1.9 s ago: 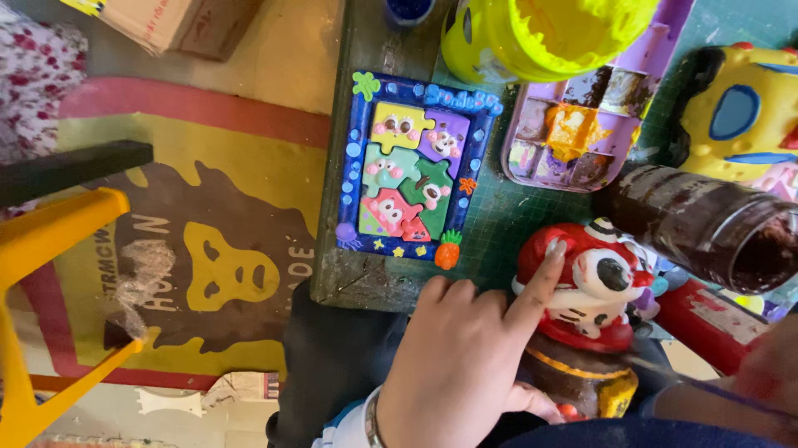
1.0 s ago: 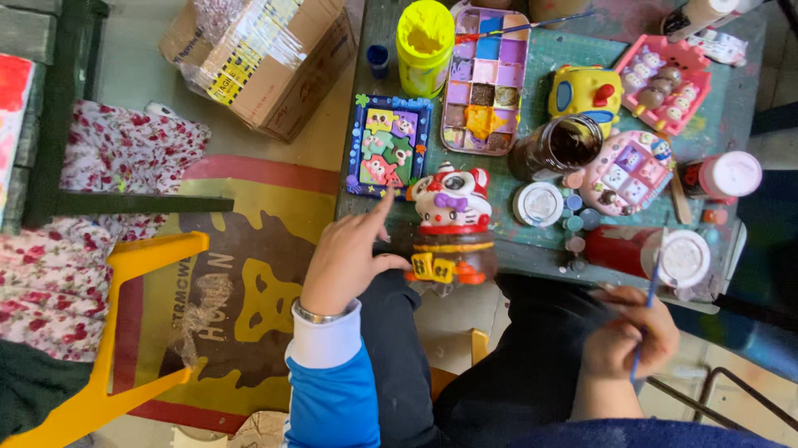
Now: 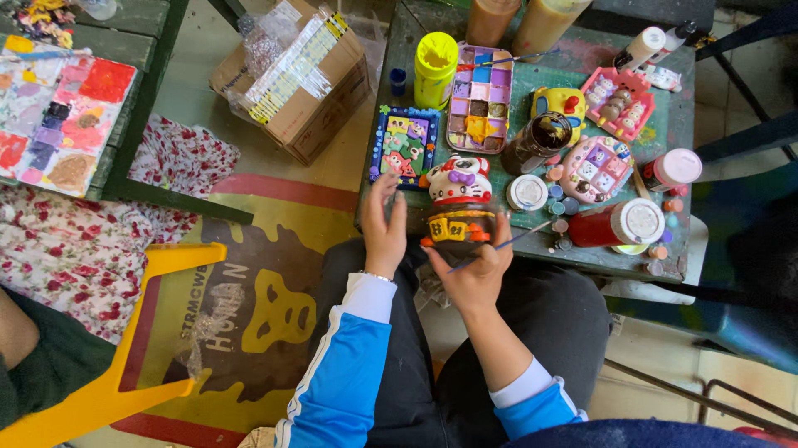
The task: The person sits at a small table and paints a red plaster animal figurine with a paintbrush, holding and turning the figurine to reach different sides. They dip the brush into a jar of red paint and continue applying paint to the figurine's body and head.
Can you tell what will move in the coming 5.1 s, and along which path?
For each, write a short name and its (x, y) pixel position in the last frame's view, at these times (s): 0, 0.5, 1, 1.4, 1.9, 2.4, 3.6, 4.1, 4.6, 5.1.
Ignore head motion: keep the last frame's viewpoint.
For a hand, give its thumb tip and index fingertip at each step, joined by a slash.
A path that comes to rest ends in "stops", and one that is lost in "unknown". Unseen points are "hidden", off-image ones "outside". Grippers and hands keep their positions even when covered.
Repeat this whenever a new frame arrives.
red lion-dance cat plaster figurine: (459, 203) (460, 203) (466, 202) (483, 201) (487, 201) (490, 201) (491, 225) (461, 183) stops
thin blue-handled paintbrush: (499, 248) (508, 241) (527, 243) (539, 250) (537, 246) (542, 244) (555, 269) (514, 225) (511, 229) (527, 249)
left hand: (401, 197)/(390, 174) (392, 219)/(399, 189) (391, 226)/(414, 184) (405, 228)/(433, 180) (424, 211)/(437, 178) (449, 219)/(448, 182) (437, 199)/(453, 179) (408, 163)/(403, 130) (419, 155)/(408, 126) (426, 154)/(427, 135)
right hand: (428, 249)/(482, 239) (440, 259)/(493, 243) (466, 306)/(511, 252) (458, 247)/(520, 247) (464, 241)/(521, 241) (464, 238)/(522, 238) (469, 274)/(529, 269) (438, 231)/(501, 224) (434, 231)/(492, 225) (448, 255)/(508, 246)

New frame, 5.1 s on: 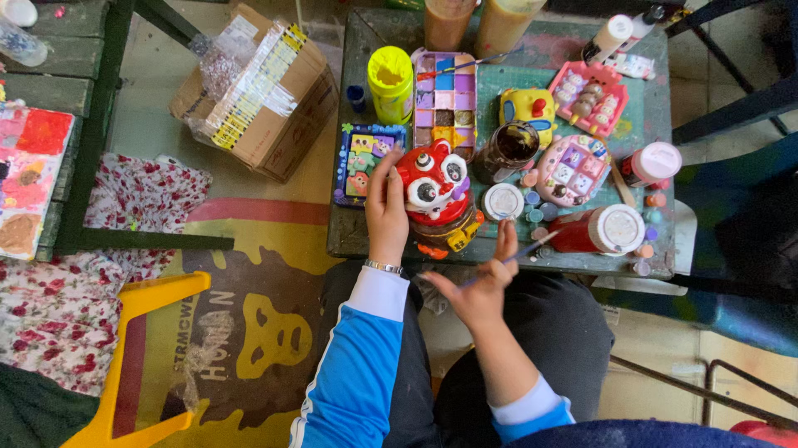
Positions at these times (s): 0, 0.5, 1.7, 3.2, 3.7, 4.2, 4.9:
red lion-dance cat plaster figurine: (438, 199) (452, 190) (470, 191) stops
thin blue-handled paintbrush: (509, 261) (575, 304) (517, 291) (514, 291) (515, 290) (521, 284) (524, 308)
left hand: (396, 171)/(396, 151) (422, 165)/(419, 152) (462, 195)/(440, 173) stops
right hand: (430, 272)/(488, 260) (608, 340)/(566, 305) (525, 319)/(541, 309) (528, 315)/(532, 306) (532, 314)/(535, 303) (535, 308)/(546, 297) (528, 345)/(535, 330)

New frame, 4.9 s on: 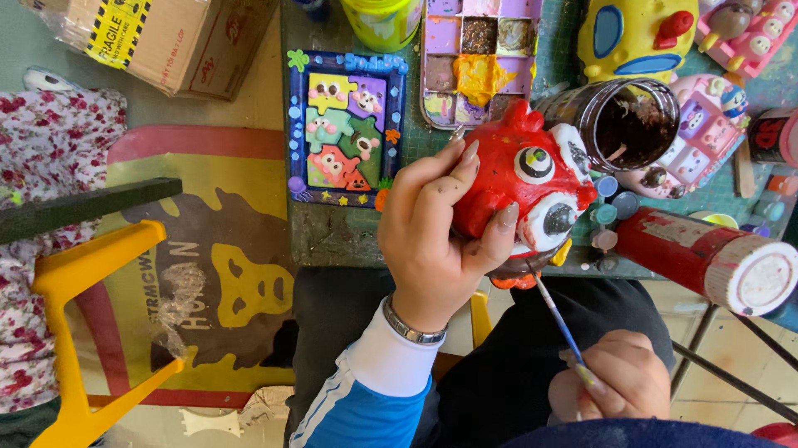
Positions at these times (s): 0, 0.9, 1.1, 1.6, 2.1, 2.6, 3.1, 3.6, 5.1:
thin blue-handled paintbrush: (567, 336) (565, 331) (565, 331) (556, 332) (566, 331) (567, 332) (571, 331) (568, 331) (693, 263)
right hand: (571, 391)/(581, 373) (567, 385)/(583, 367) (567, 380)/(582, 367) (556, 383)/(577, 370) (573, 382)/(585, 366) (565, 380)/(578, 359) (571, 386)/(582, 365) (571, 363)/(588, 362) (539, 248)/(630, 266)

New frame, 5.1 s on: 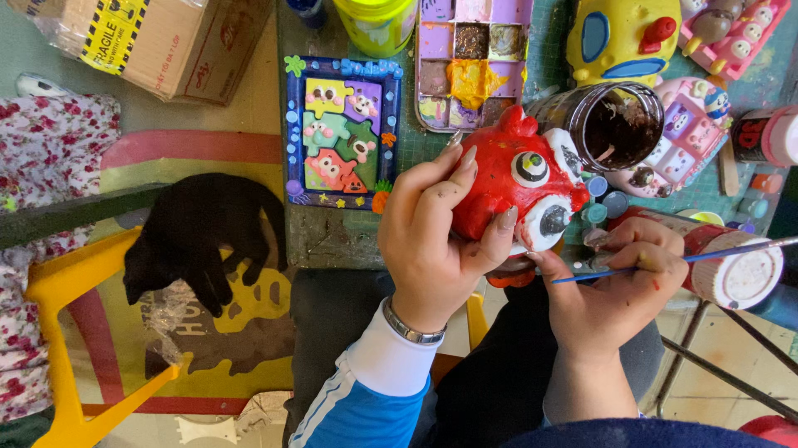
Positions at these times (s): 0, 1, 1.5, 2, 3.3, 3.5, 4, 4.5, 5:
thin blue-handled paintbrush: (680, 260) (678, 261) (652, 321) (633, 312) (635, 308) (653, 316) (623, 339) (579, 337) (586, 337)
left hand: (510, 207)/(468, 173) (513, 207)/(468, 167) (508, 210)/(466, 171) (511, 210)/(467, 169) (511, 211)/(468, 171) (509, 208)/(467, 169) (488, 196)/(449, 163) (492, 200)/(454, 161) (495, 201)/(454, 162)
right hand: (533, 247)/(621, 264) (528, 250)/(616, 262) (569, 286)/(620, 312) (554, 295)/(602, 316) (568, 294)/(612, 315) (585, 294)/(626, 317) (640, 389)/(642, 367) (633, 404)/(581, 349) (639, 402)/(590, 345)

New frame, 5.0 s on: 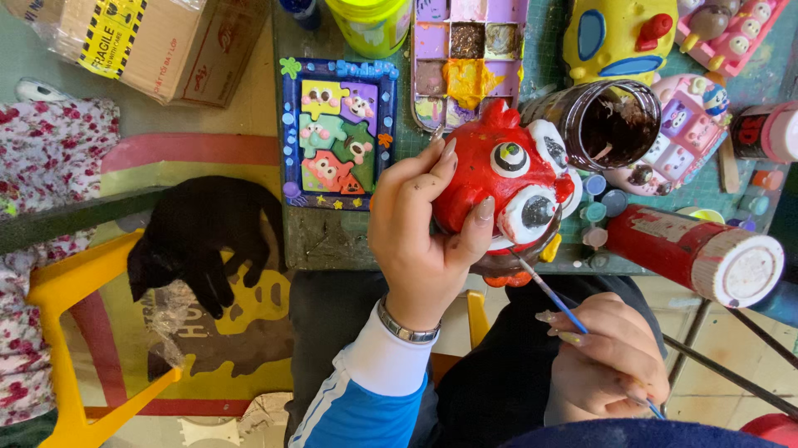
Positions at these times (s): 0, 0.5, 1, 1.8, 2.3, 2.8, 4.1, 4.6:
red lion-dance cat plaster figurine: (505, 192) (504, 192) (503, 192) (500, 192) (500, 188) (500, 188) (473, 198) (446, 166)
thin blue-handled paintbrush: (585, 332) (591, 335) (584, 333) (574, 335) (589, 329) (580, 331) (667, 326) (660, 303)
left hand: (490, 197)/(448, 159) (489, 198)/(446, 159) (489, 196)/(447, 160) (484, 196)/(445, 158) (483, 193)/(444, 157) (484, 194)/(445, 157) (447, 163)/(453, 123) (409, 109)/(424, 77)
right hand: (638, 397)/(589, 340) (641, 397)/(592, 338) (639, 398)/(588, 340) (625, 396)/(574, 340) (639, 394)/(592, 333) (630, 398)/(583, 339) (710, 377)/(663, 320) (699, 338)/(643, 284)

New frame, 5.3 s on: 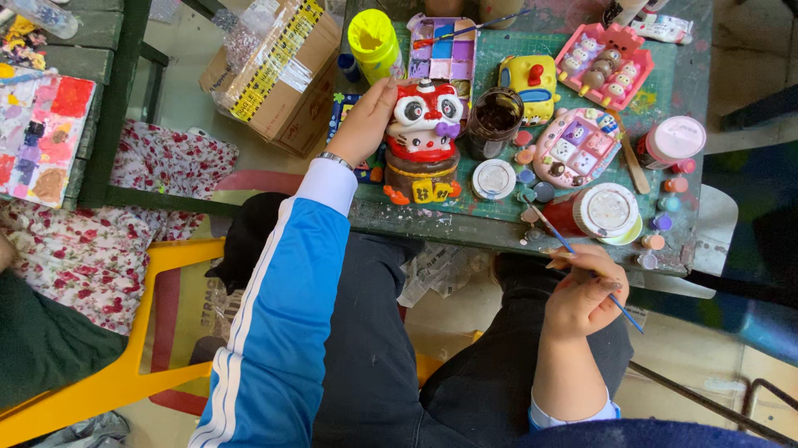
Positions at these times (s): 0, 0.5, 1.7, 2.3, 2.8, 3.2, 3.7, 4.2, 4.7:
red lion-dance cat plaster figurine: (423, 143) (424, 159) (421, 192) stops
thin blue-handled paintbrush: (586, 268) (583, 259) (568, 248) (706, 23) outside outside outside outside outside
left hand: (392, 84)/(406, 85) (383, 121)/(392, 107) (399, 182)/(381, 130) (413, 189)/(406, 144) (412, 195)/(408, 139) stops
right hand: (613, 286)/(578, 257) (609, 281)/(580, 254) (588, 280)/(574, 241) (696, 6)/(708, 28) outside outside outside outside outside

